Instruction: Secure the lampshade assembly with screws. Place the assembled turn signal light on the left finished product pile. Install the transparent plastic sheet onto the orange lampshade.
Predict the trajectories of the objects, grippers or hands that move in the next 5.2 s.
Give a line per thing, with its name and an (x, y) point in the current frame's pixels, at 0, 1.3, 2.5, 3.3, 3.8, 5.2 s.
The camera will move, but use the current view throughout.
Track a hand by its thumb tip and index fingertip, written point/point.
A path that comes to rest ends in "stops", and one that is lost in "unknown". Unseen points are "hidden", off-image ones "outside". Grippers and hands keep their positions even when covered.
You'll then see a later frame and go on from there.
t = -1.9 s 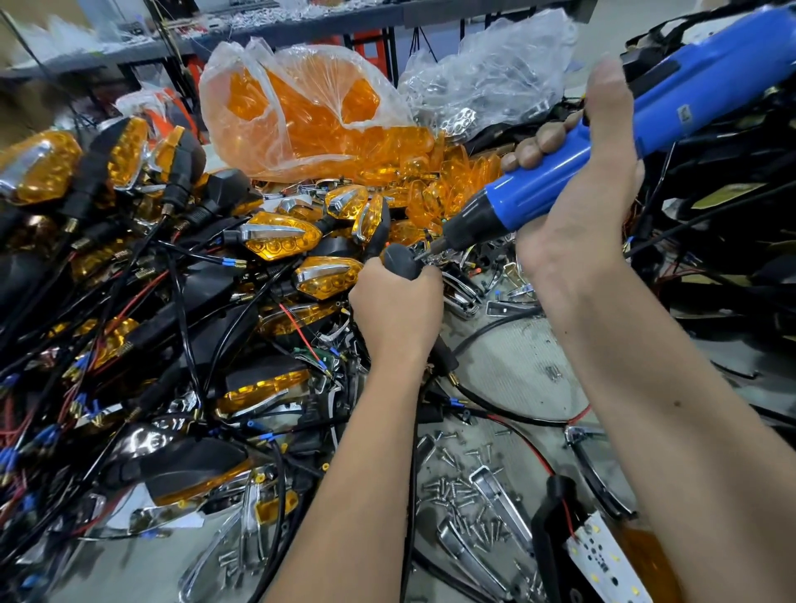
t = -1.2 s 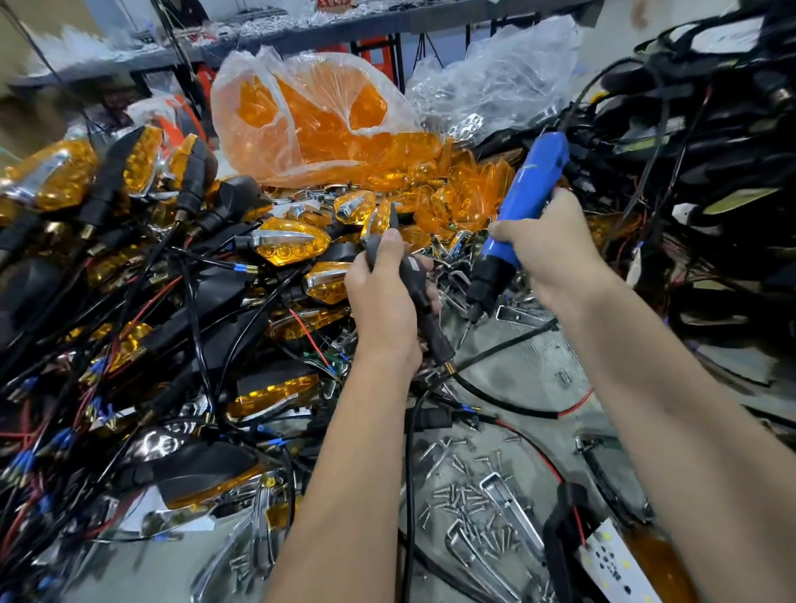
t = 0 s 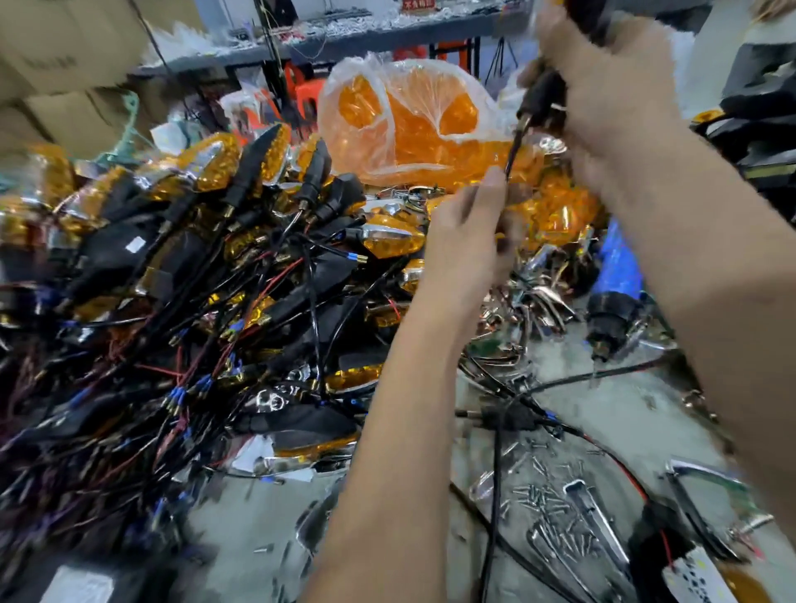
assembled black and amber turn signal: (572, 31) (321, 191) stops
orange lampshade lens: hidden hidden (705, 259) (625, 222) (529, 282) (538, 255)
shiny chrome trim strip: hidden hidden hidden (626, 362) (602, 358) (557, 267)
left hand: (490, 174)/(524, 205) (510, 197)/(509, 220) (681, 270)/(685, 268) (634, 222)/(602, 222) (520, 280)/(528, 258) (529, 265)/(522, 253)
right hand: (541, 22)/(540, 61) (508, 186)/(511, 197) (741, 252)/(703, 239) (632, 256)/(654, 212) (622, 363)/(620, 354) (556, 262)/(561, 259)

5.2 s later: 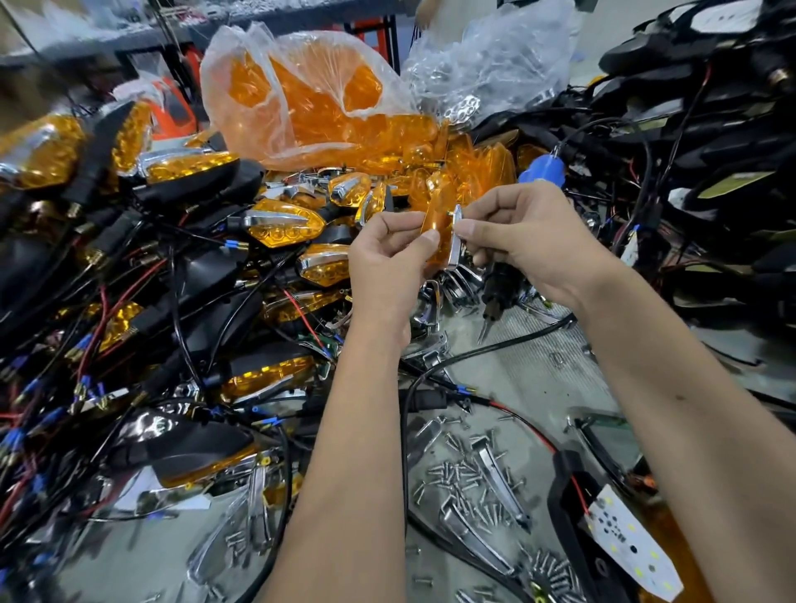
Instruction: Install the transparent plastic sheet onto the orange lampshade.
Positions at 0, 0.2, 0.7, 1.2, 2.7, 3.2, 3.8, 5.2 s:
orange lampshade lens: (439, 226) (441, 225) (444, 226) (458, 213) (463, 235) (461, 199) (439, 205) (433, 241)
shiny chrome trim strip: (456, 236) (460, 232) (457, 236) (463, 217) (469, 241) (472, 203) (442, 208) (433, 248)
left hand: (432, 237)/(424, 226) (431, 237)/(424, 224) (435, 241)/(430, 229) (456, 230)/(438, 211) (459, 262)/(441, 270) (456, 226)/(451, 228) (449, 247)/(440, 234) (438, 253)/(417, 227)
right hand: (456, 231)/(462, 228) (460, 225)/(466, 224) (457, 226)/(464, 225) (465, 213)/(466, 209) (463, 246)/(465, 237) (450, 207)/(453, 218) (439, 230)/(446, 231) (433, 278)/(446, 269)

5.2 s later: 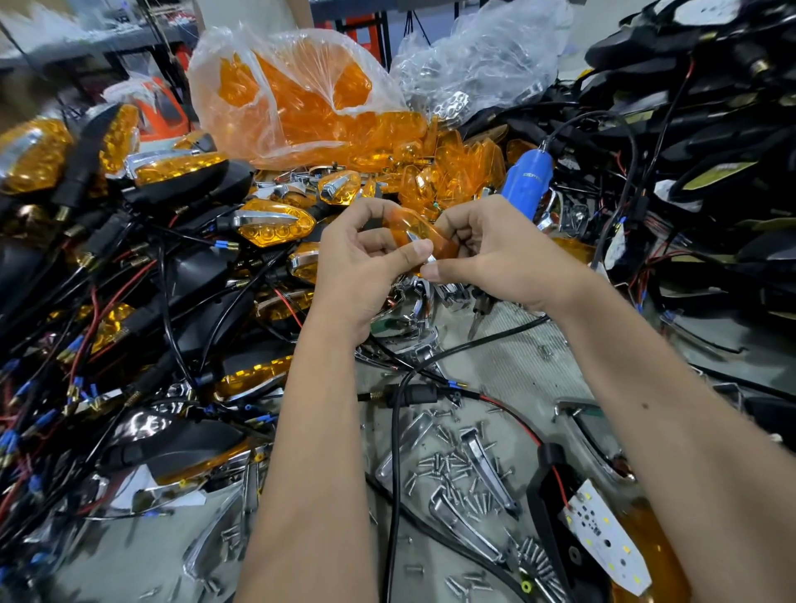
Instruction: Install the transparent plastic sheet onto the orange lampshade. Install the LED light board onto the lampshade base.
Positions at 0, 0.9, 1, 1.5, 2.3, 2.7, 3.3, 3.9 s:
orange lampshade lens: (420, 236) (440, 218) (438, 222) (436, 239) (523, 231) (499, 231) (497, 224) (486, 223)
shiny chrome trim strip: (420, 244) (457, 194) (455, 198) (450, 213) (513, 252) hidden hidden hidden
left hand: (426, 248)/(404, 223) (439, 239)/(444, 222) (439, 236)/(444, 225) (445, 250)/(434, 248) (496, 235)/(489, 245) (504, 245)/(491, 234) (512, 241)/(493, 232) (490, 227)/(474, 229)
right hand: (422, 273)/(435, 264) (437, 204)/(455, 218) (434, 209)/(456, 220) (430, 227)/(450, 240) (619, 136)/(553, 199) (557, 116)/(513, 211) (543, 119)/(544, 204) (513, 128)/(514, 205)

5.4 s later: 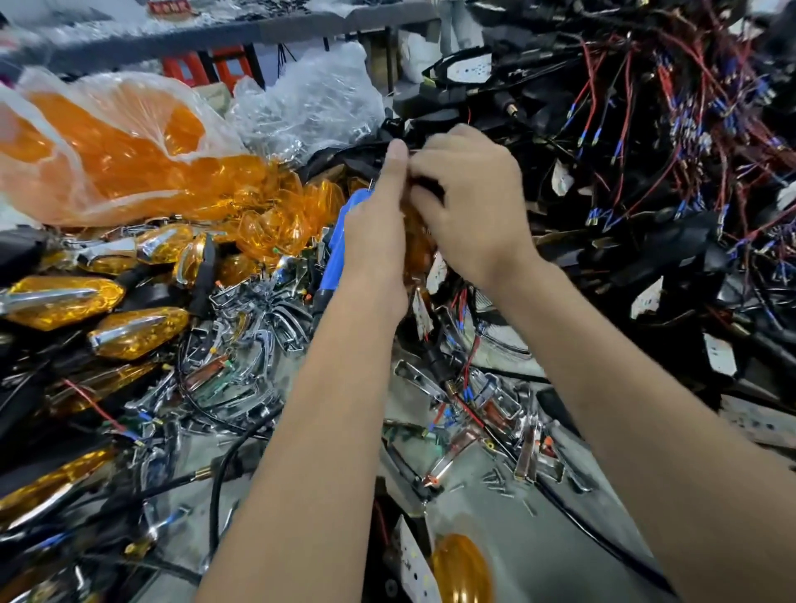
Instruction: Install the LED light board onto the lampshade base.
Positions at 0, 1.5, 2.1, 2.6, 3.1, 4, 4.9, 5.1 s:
orange lampshade lens: (417, 242) (239, 360) stops
black lamp base with white LED board: (425, 187) (229, 255) (226, 271) (233, 284) (241, 298) (224, 302) (219, 262) (220, 260)
left hand: (408, 145)/(428, 198) (199, 265)/(228, 267) (211, 268)/(215, 287) (211, 261)/(236, 286) (217, 274)/(241, 279) (215, 277)/(216, 261) (218, 268)/(223, 282) (216, 266)/(220, 281)
right hand: (419, 187)/(416, 192) (219, 262)/(253, 247) (230, 283)/(242, 270) (239, 283)/(246, 282) (247, 281)/(228, 293) (204, 270)/(214, 279) (223, 229)/(227, 236) (223, 229)/(227, 235)

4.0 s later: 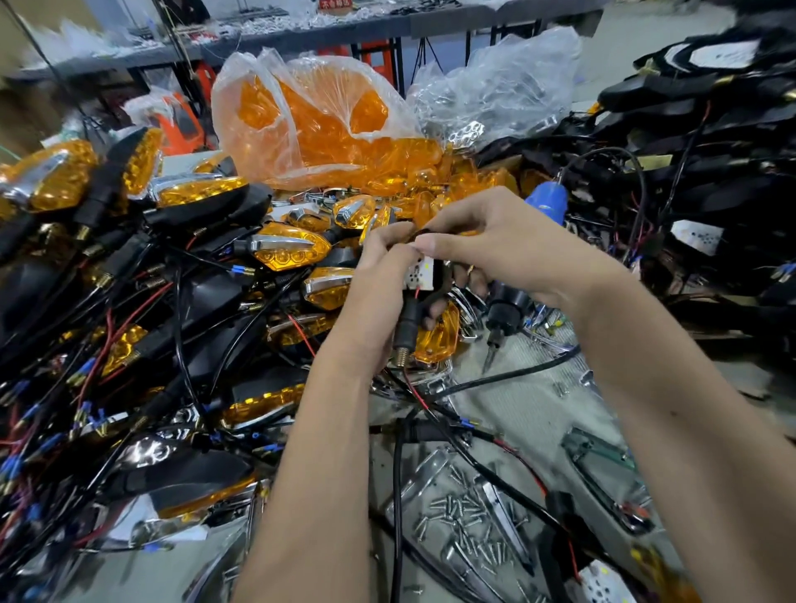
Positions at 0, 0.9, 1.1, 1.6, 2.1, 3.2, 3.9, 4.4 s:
black lamp base with white LED board: (422, 274) (428, 234) (429, 232) (424, 234) (419, 253) (415, 246) (350, 237) (347, 237)
left hand: (419, 248)/(418, 233) (426, 239)/(422, 253) (425, 238)/(418, 253) (421, 241)/(415, 252) (418, 238)/(423, 239) (411, 234)/(420, 257) (342, 229)/(360, 233) (337, 228)/(358, 229)
right hand: (417, 239)/(418, 250) (444, 202)/(444, 210) (445, 203)/(444, 209) (437, 200)/(436, 206) (419, 226)/(417, 229) (425, 232)/(424, 228) (432, 414)/(416, 418) (435, 340)/(443, 344)

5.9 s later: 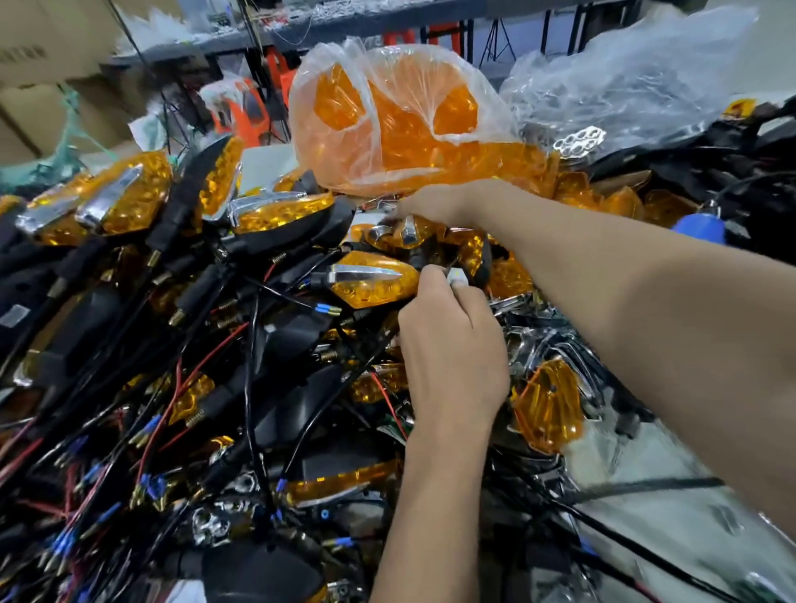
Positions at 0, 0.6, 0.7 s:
black lamp base with white LED board: (456, 279) (441, 272) (442, 272)
left hand: (450, 276)/(470, 307) (433, 273)/(457, 303) (432, 272)/(458, 298)
right hand: (404, 211)/(393, 215) (484, 171)/(511, 191) (509, 154)/(529, 190)

